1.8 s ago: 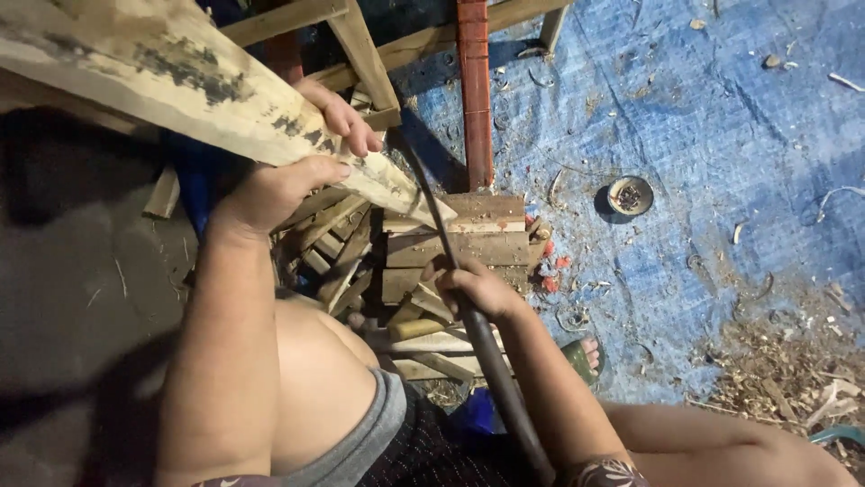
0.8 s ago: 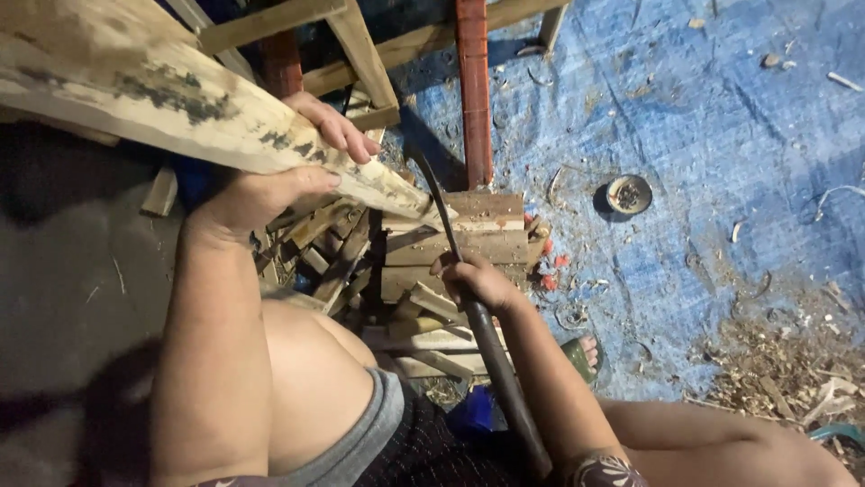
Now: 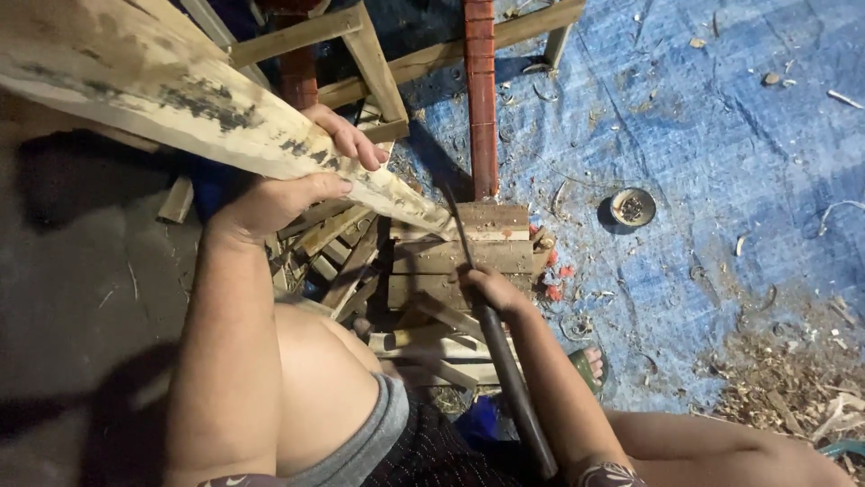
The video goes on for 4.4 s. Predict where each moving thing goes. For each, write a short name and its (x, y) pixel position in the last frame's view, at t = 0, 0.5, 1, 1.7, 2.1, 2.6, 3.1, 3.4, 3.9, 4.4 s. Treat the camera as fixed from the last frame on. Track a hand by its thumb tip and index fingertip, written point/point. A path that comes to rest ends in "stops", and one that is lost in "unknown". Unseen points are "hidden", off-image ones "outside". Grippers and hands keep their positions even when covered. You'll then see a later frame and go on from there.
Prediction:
unfinished wooden lute: (200, 115) (194, 98) (186, 86) (190, 71) (182, 64) (180, 64) (185, 67) (179, 69) (250, 42) (653, 135)
long-handled curved knife: (482, 308) (478, 307) (475, 299) (476, 304) (473, 301) (473, 304) (474, 306) (475, 304) (480, 314) (474, 331)
left hand: (340, 189)/(344, 155) (337, 174)/(337, 141) (338, 165)/(334, 126) (335, 149)/(330, 109) (331, 147)/(328, 104) (327, 149)/(321, 105) (326, 147)/(323, 106) (322, 148)/(311, 106) (369, 134)/(362, 129) (245, 411)/(249, 410)
right hand: (463, 280)/(450, 280) (460, 280)/(449, 279) (457, 277)/(440, 272) (454, 272)/(443, 274) (453, 274)/(438, 273) (454, 277)/(439, 273) (453, 275)/(443, 276) (456, 273)/(445, 277) (454, 285)/(464, 256) (498, 196)/(480, 194)

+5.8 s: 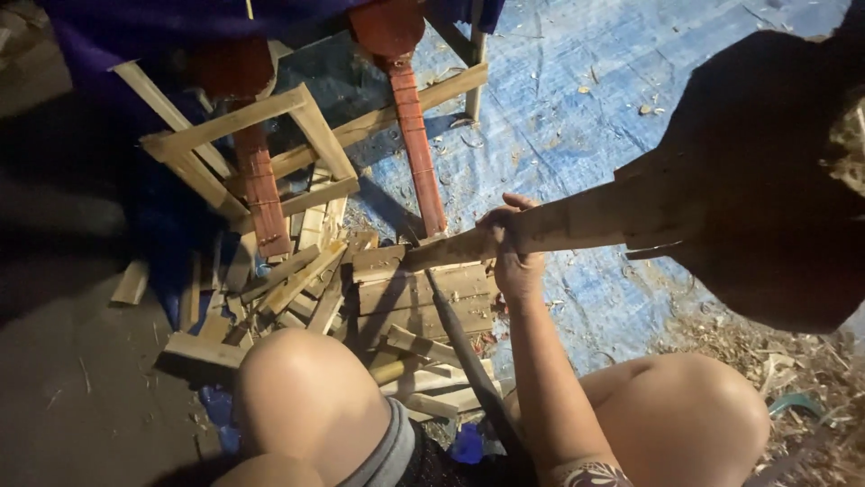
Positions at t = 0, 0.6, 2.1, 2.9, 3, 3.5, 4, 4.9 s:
unfinished wooden lute: (629, 210) (356, 110) (124, 140) (127, 142) (127, 142) (143, 135) (160, 142) (185, 144)
long-handled curved knife: (449, 318) (449, 318) (416, 328) (437, 326) (432, 317) (425, 319) (432, 318) (430, 309)
left hand: (466, 363)/(427, 236) (404, 157)/(352, 102) (226, 151)/(204, 118) (218, 153)/(196, 118) (217, 154)/(194, 117) (229, 147)/(212, 107) (250, 158)/(236, 116) (269, 166)/(264, 125)
right hand: (489, 220)/(485, 223) (417, 278)/(435, 218) (392, 310)/(386, 309) (413, 299)/(408, 309) (411, 295)/(405, 302) (402, 292)/(399, 299) (411, 296)/(405, 301) (408, 286)/(402, 289)

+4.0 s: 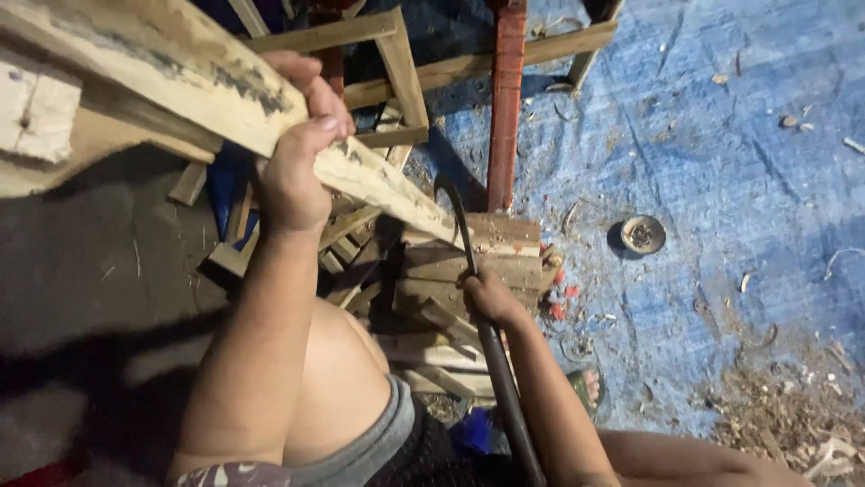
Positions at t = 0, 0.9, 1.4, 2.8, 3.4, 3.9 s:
unfinished wooden lute: (216, 95) (246, 106) (258, 110) (196, 72) (186, 70) (183, 68)
left hand: (324, 128)/(315, 71) (346, 146)/(349, 93) (351, 154)/(350, 102) (295, 110)/(272, 52) (292, 113)/(269, 46) (287, 108)/(264, 40)

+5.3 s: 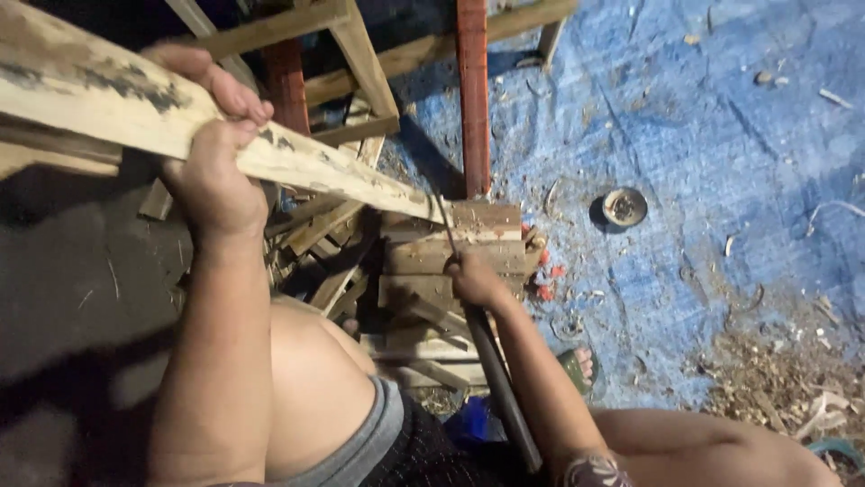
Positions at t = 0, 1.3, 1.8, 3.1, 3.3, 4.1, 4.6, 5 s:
unfinished wooden lute: (115, 101) (126, 90) (118, 88) (107, 72) (115, 77) (110, 78) (125, 88) (141, 91)
long-handled curved knife: (470, 300) (470, 292) (475, 294) (473, 292) (480, 296) (455, 321) (451, 325) (457, 311)
left hand: (238, 118)/(202, 50) (244, 126)/(210, 54) (237, 123)/(204, 47) (233, 106)/(234, 74) (238, 113)/(206, 33) (237, 102)/(195, 50) (262, 122)/(225, 70) (273, 120)/(242, 77)
right hand: (452, 264)/(449, 270) (450, 257)/(449, 270) (452, 254)/(451, 262) (453, 262)/(455, 273) (464, 266)/(464, 278) (428, 283)/(428, 286) (420, 300)/(410, 293) (432, 285)/(421, 277)

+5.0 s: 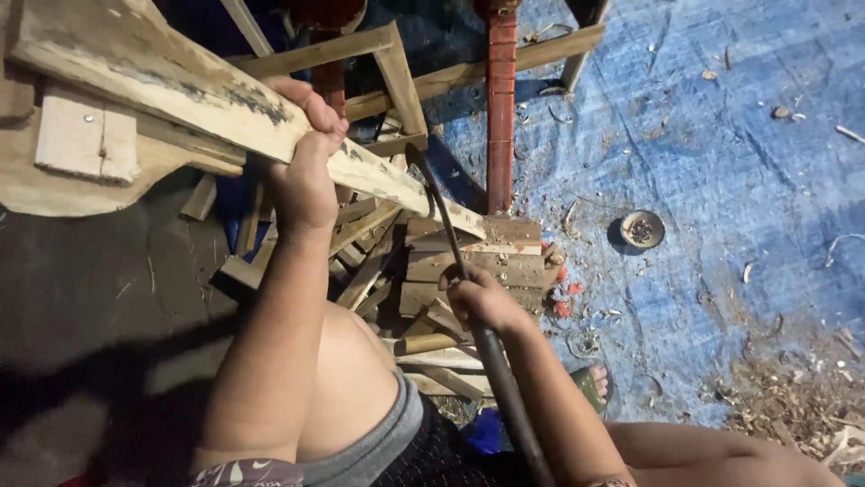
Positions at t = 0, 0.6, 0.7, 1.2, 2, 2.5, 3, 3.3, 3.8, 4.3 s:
unfinished wooden lute: (227, 106) (236, 109) (244, 114) (275, 129) (265, 123) (267, 108) (236, 102) (231, 108) (244, 109) (287, 123)
long-handled curved knife: (477, 319) (495, 310) (488, 319) (491, 329) (489, 333) (496, 325) (492, 320) (475, 340) (476, 336) (508, 334)
left hand: (330, 134)/(310, 96) (331, 146)/(316, 101) (336, 149)/(329, 95) (370, 168)/(362, 117) (359, 175)/(378, 101) (337, 147)/(349, 117) (246, 115)/(278, 100) (252, 126)/(238, 63) (300, 122)/(258, 57) (309, 117)/(309, 54)
right hand: (453, 293)/(444, 285) (477, 286)/(468, 281) (468, 292)/(458, 282) (466, 301)/(456, 296) (463, 306)/(451, 296) (473, 295)/(463, 287) (472, 293)/(465, 287) (448, 315)/(437, 308) (449, 307)/(440, 300) (489, 309)/(480, 304)

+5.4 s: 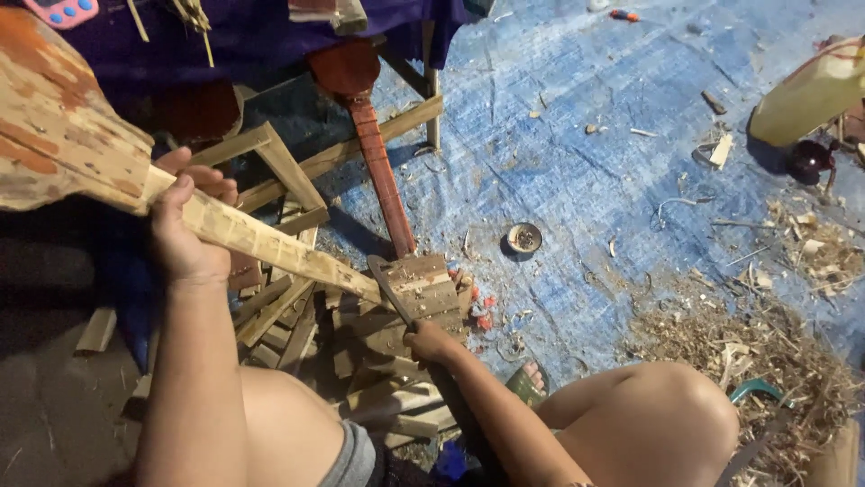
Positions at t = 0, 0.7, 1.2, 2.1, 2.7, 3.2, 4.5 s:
unfinished wooden lute: (151, 192) (150, 187) (174, 200) (184, 202) (190, 206) (192, 202) (178, 202)
long-handled curved knife: (432, 360) (428, 357) (423, 355) (389, 366) (384, 365) (392, 368) (411, 358)
left hand: (182, 186)/(180, 152) (150, 175)/(166, 142) (178, 194)/(224, 186) (196, 197)/(214, 195) (207, 195)/(228, 222) (222, 196)/(199, 180) (213, 192)/(172, 181)
right hand: (405, 338)/(406, 343) (401, 340)/(400, 339) (397, 341)/(390, 333) (361, 359)/(344, 349) (360, 362)/(337, 358) (368, 363)/(347, 354) (384, 341)/(375, 337)

